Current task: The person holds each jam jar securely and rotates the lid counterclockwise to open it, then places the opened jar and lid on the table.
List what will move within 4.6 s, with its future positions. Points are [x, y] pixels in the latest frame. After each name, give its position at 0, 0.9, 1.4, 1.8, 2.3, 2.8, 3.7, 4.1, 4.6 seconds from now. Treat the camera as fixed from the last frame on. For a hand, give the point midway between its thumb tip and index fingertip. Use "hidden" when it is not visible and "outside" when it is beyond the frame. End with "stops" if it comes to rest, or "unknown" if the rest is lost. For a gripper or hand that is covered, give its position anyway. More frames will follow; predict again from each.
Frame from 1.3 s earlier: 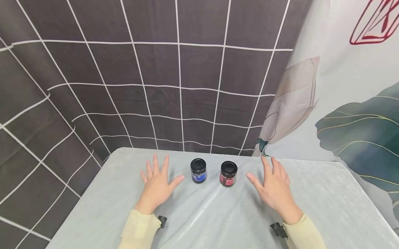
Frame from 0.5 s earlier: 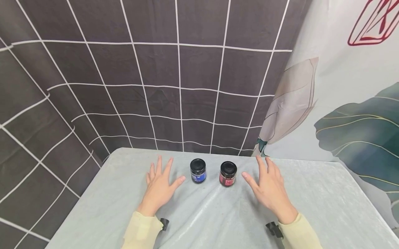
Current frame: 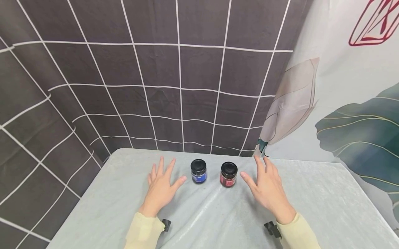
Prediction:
right hand: [252, 164] [245, 163] [241, 163] [237, 163] [233, 163] [228, 163] [219, 163] [215, 163] [208, 165]

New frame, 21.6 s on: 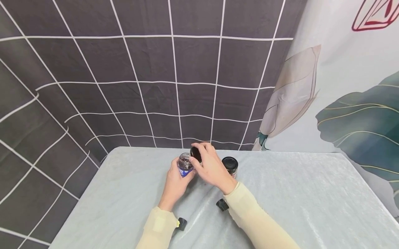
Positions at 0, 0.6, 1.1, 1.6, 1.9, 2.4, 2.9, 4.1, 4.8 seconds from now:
black jar lid with white lining: [196, 155] [197, 154] [199, 157] [200, 161] [201, 161] [203, 164] [202, 167] [201, 172] [201, 175]
right hand: [193, 151] [195, 152] [198, 155] [199, 160] [200, 160] [202, 163] [202, 166] [203, 172] [204, 175]

